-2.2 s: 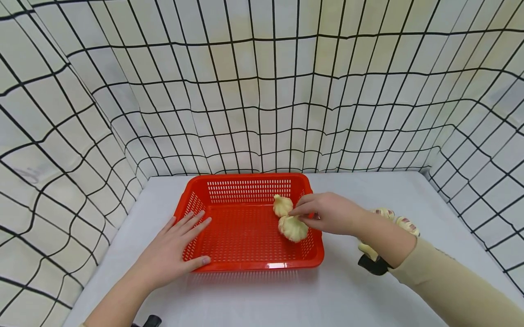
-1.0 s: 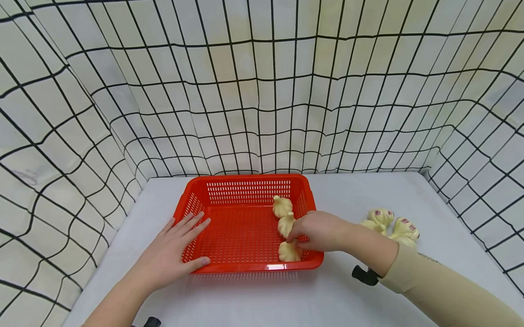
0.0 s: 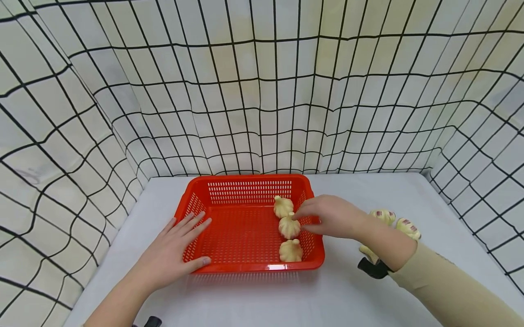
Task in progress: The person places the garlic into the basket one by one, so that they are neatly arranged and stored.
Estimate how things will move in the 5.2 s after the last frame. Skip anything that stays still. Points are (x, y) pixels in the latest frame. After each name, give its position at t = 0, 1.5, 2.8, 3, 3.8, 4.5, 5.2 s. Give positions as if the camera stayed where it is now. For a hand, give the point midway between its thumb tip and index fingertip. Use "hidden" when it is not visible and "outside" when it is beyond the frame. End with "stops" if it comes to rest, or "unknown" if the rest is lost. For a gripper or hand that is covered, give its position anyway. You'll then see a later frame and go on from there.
garlic bulb: hidden (370, 231) (367, 225) (364, 218) (326, 194) (288, 181) (259, 195)
right hand: (288, 224) (364, 223) (363, 219) (361, 212) (322, 185) (281, 172) (251, 184)

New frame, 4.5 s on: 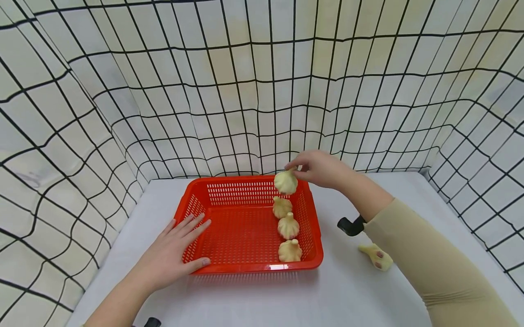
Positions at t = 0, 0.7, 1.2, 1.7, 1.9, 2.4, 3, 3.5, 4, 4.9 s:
garlic bulb: (286, 182) (258, 195) (254, 205) (259, 209) (261, 209) (265, 210) stops
right hand: (279, 173) (249, 185) (244, 195) (248, 198) (250, 199) (254, 200) (256, 200) (256, 199) (254, 195) (275, 184)

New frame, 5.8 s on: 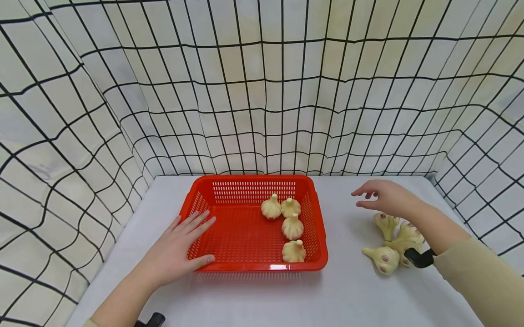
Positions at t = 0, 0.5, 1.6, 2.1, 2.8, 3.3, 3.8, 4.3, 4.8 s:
garlic bulb: (386, 223) (386, 223) (383, 222) (374, 219) (353, 228) (353, 225) (357, 221) stops
right hand: (343, 202) (370, 214) (370, 220) (361, 216) (341, 224) (340, 220) (345, 219) (350, 219) (352, 219)

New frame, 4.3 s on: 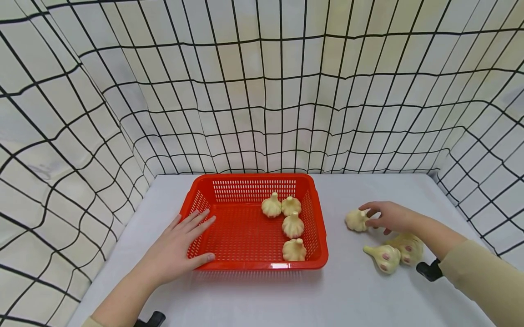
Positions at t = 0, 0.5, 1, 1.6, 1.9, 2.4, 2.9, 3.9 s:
garlic bulb: (357, 220) (358, 221) (359, 221) (358, 222) (358, 221) (358, 219) (357, 208) (319, 192)
right hand: (351, 218) (352, 218) (356, 217) (354, 219) (353, 220) (351, 215) (350, 201) (312, 182)

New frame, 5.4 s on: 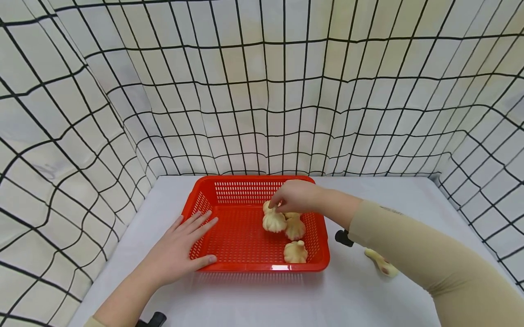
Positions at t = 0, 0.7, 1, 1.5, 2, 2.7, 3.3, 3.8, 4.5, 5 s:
right hand: (263, 211) (263, 218) (263, 217) (262, 213) (271, 202) (301, 202) (341, 216) (376, 222) (393, 230) (391, 232)

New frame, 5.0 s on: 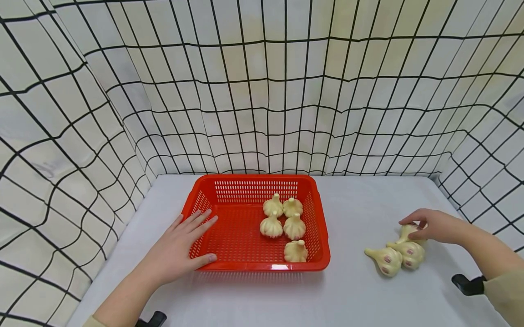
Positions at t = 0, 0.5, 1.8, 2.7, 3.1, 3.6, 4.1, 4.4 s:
garlic bulb: (412, 233) (403, 227) (401, 224) (402, 222) (402, 222) (402, 223) (399, 211) (387, 203)
right hand: (391, 232) (385, 225) (393, 218) (396, 210) (392, 210) (390, 210) (390, 198) (379, 192)

